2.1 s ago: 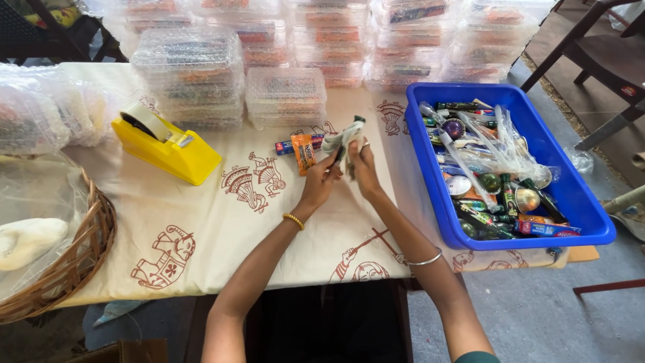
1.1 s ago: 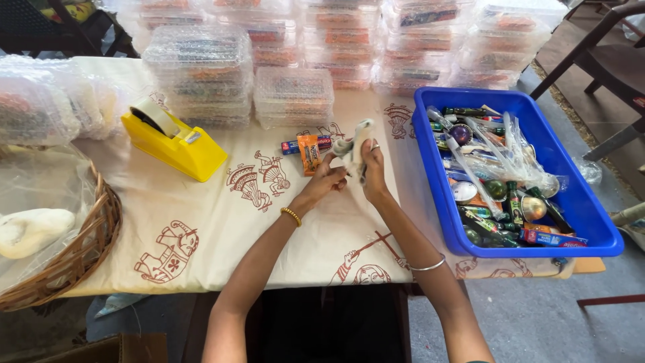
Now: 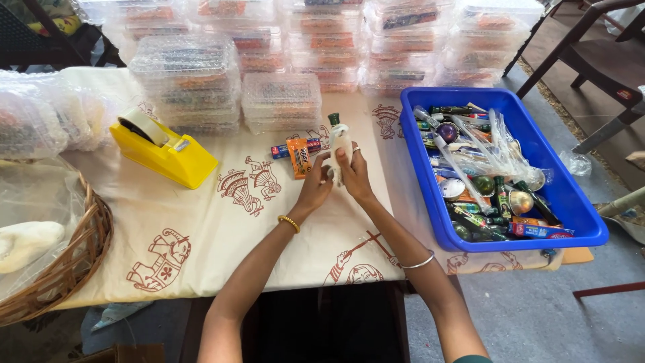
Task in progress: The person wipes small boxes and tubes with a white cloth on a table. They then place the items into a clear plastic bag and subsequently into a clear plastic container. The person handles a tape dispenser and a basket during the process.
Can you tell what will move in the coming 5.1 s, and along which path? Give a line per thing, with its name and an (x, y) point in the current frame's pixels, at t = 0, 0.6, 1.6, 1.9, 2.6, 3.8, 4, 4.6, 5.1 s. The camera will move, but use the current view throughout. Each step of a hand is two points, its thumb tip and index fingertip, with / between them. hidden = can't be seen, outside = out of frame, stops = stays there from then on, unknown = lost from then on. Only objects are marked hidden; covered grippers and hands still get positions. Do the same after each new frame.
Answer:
white wiping cloth: (340, 147) (345, 146) (355, 151) (371, 146) (361, 140) (335, 141) (399, 117) (471, 177) (471, 177)
small dark green bottle: (336, 141) (316, 154) (343, 170) (347, 173) (340, 165) (324, 151) (319, 144) (325, 148) (335, 150)
left hand: (333, 174)/(333, 155) (326, 161)/(331, 157) (343, 170)/(346, 178) (351, 179)/(347, 187) (342, 172)/(334, 173) (342, 175)/(339, 187) (337, 166)/(335, 179) (342, 169)/(336, 179) (336, 171)/(322, 174)
right hand: (341, 149)/(337, 149) (344, 147)/(352, 141) (363, 145)/(352, 136) (382, 136)/(365, 139) (370, 137)/(349, 133) (336, 151)/(345, 143) (397, 126)/(409, 122) (367, 155)/(389, 133) (336, 143)/(335, 143)

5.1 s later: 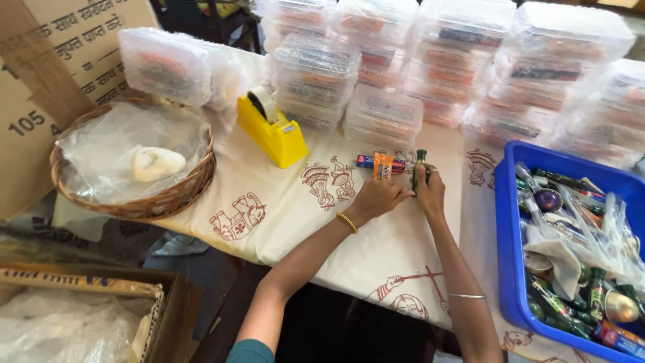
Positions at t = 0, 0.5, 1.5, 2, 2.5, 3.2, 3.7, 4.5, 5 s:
small dark green bottle: (419, 171) (421, 174) (423, 174) (422, 174) (422, 173) (444, 187) stops
clear plastic bag: hidden hidden (143, 133) (132, 117) (91, 63) (409, 141) (423, 146) (442, 158) (437, 155)
left hand: (411, 192)/(396, 190) (260, 76)/(266, 63) (175, 119)/(183, 114) (149, 75)/(156, 82) (114, 27)/(117, 25) (408, 135)/(406, 139) (392, 139)/(392, 132) (430, 167)/(440, 158) (434, 166)/(433, 148)
right hand: (420, 165)/(419, 165) (413, 169)/(421, 166) (412, 170)/(419, 168) (412, 171)/(419, 165) (412, 171)/(420, 166) (437, 182)/(425, 150) (438, 168)/(437, 165) (453, 159)/(454, 168) (447, 161)/(442, 155)

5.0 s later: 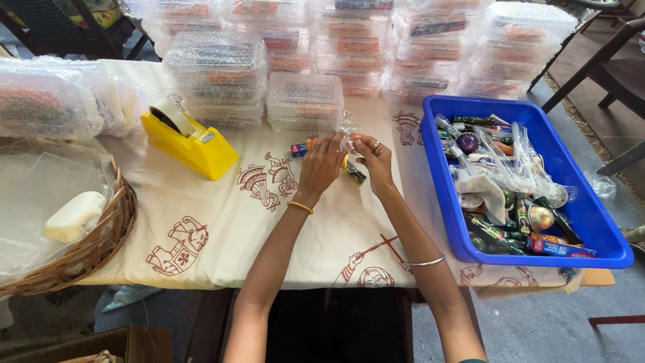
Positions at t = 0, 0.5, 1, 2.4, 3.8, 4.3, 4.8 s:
clear plastic bag: (345, 139) (338, 136) (337, 137) (345, 125) (334, 148) (329, 149) (272, 142)
left hand: (347, 150)/(340, 133) (359, 155)/(346, 142) (335, 141)/(331, 139) (363, 165)/(361, 160) (317, 151)/(352, 127) (312, 138)/(343, 122) (259, 125)/(265, 113)
right hand: (358, 142)/(353, 137) (358, 143)/(358, 147) (360, 142)/(376, 143) (336, 152)/(335, 125) (325, 170)/(334, 134) (314, 178)/(318, 144) (326, 164)/(329, 143)

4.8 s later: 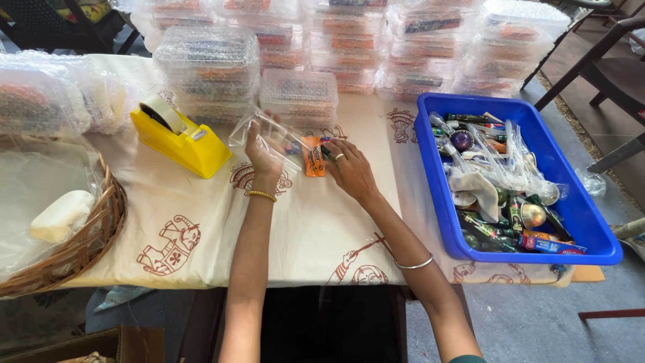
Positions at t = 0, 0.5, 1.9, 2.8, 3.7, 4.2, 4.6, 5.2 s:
red and blue toothpaste box: (307, 147) (307, 147) (343, 150) (332, 138) (321, 145) (323, 148) (322, 145) (317, 141)
small orange packet: (313, 156) (350, 152) (377, 154) stops
clear plastic bag: (268, 141) (268, 142) (281, 141) (295, 138) (304, 135) (305, 116) (308, 117) (327, 134)
left hand: (255, 123)/(261, 111) (252, 129)/(259, 119) (256, 128)/(269, 119) (272, 123)/(282, 116) (291, 129)/(298, 124) (298, 127)/(305, 119) (306, 133)/(305, 128) (314, 137)/(311, 126)
right hand: (324, 163)/(327, 142) (342, 164)/(352, 159) (347, 148)/(349, 152) (332, 156)/(344, 142) (329, 157)/(339, 146) (329, 158)/(340, 145) (336, 157)/(344, 143) (331, 163)/(345, 137)

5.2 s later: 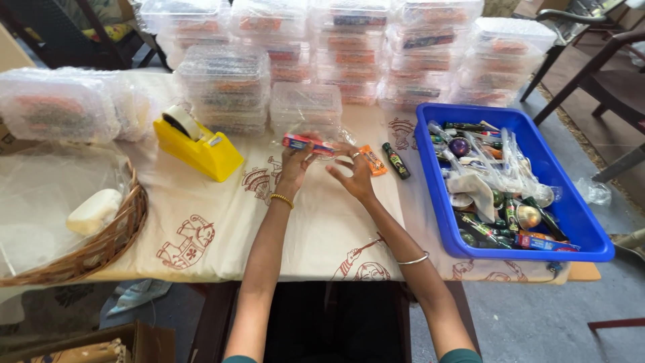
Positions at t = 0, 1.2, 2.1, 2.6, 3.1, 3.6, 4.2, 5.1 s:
small dark green bottle: (396, 160) (396, 160) (409, 117) outside (637, 249) (608, 160) (377, 149) (375, 148)
red and blue toothpaste box: (309, 145) (315, 149) (318, 159) (315, 158) (314, 161) (313, 162) (309, 159) (306, 156)
small orange packet: (371, 160) (371, 160) (413, 122) outside (627, 250) (598, 153) (377, 125) (379, 112)
left hand: (311, 144)/(309, 134) (310, 145)/(309, 139) (317, 153)/(312, 147) (315, 149)/(313, 145) (315, 152)/(313, 149) (313, 153)/(311, 148) (308, 150)/(307, 147) (304, 147)/(302, 143)
right hand: (326, 168)/(340, 143) (332, 168)/(333, 153) (414, 110)/(403, 116) outside (634, 278)/outside (607, 201)/(631, 169) (376, 151)/(385, 139) (384, 136)/(388, 131)

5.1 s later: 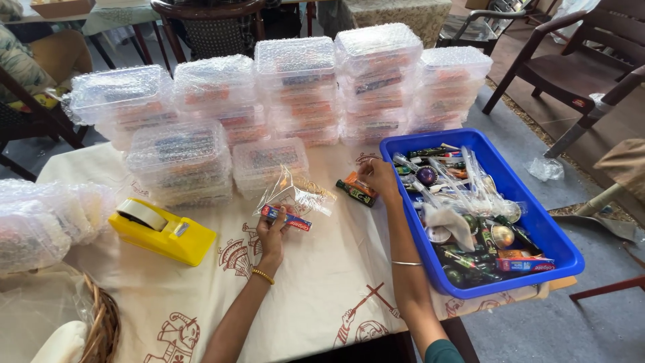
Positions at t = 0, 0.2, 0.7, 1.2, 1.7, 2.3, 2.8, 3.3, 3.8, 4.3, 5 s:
small dark green bottle: (355, 193) (352, 192) (346, 184) (313, 198) (305, 189) (318, 193) (290, 198) (266, 209) stops
red and blue toothpaste box: (286, 218) (285, 218) (267, 216) (259, 216) (257, 216) (255, 216) (262, 217) (262, 221) (267, 224) stops
small orange packet: (360, 185) (360, 185) (360, 185) (360, 185) (360, 185) (360, 185) (360, 185) (360, 185) (360, 185) (353, 181) (308, 197)
clear plastic bag: (292, 198) (292, 197) (272, 197) (260, 195) (262, 194) (260, 200) (265, 193) (268, 195) (272, 201) (279, 203) (273, 203)
left hand: (283, 210)/(279, 204) (282, 209)/(279, 206) (256, 211)/(257, 206) (248, 209)/(251, 206) (247, 210)/(246, 207) (244, 211)/(242, 209) (251, 210)/(252, 207) (256, 212)/(257, 208) (263, 213)/(261, 208) (270, 214)/(267, 209) (264, 214)/(261, 212)
right hand: (360, 175)/(362, 169) (345, 194)/(348, 181) (345, 175)/(349, 161) (317, 192)/(322, 182) (303, 191)/(314, 180) (319, 184)/(331, 180) (289, 199)/(301, 190) (278, 217)/(282, 206) (295, 212)/(287, 205) (357, 196)/(365, 177) (313, 192)/(319, 187)

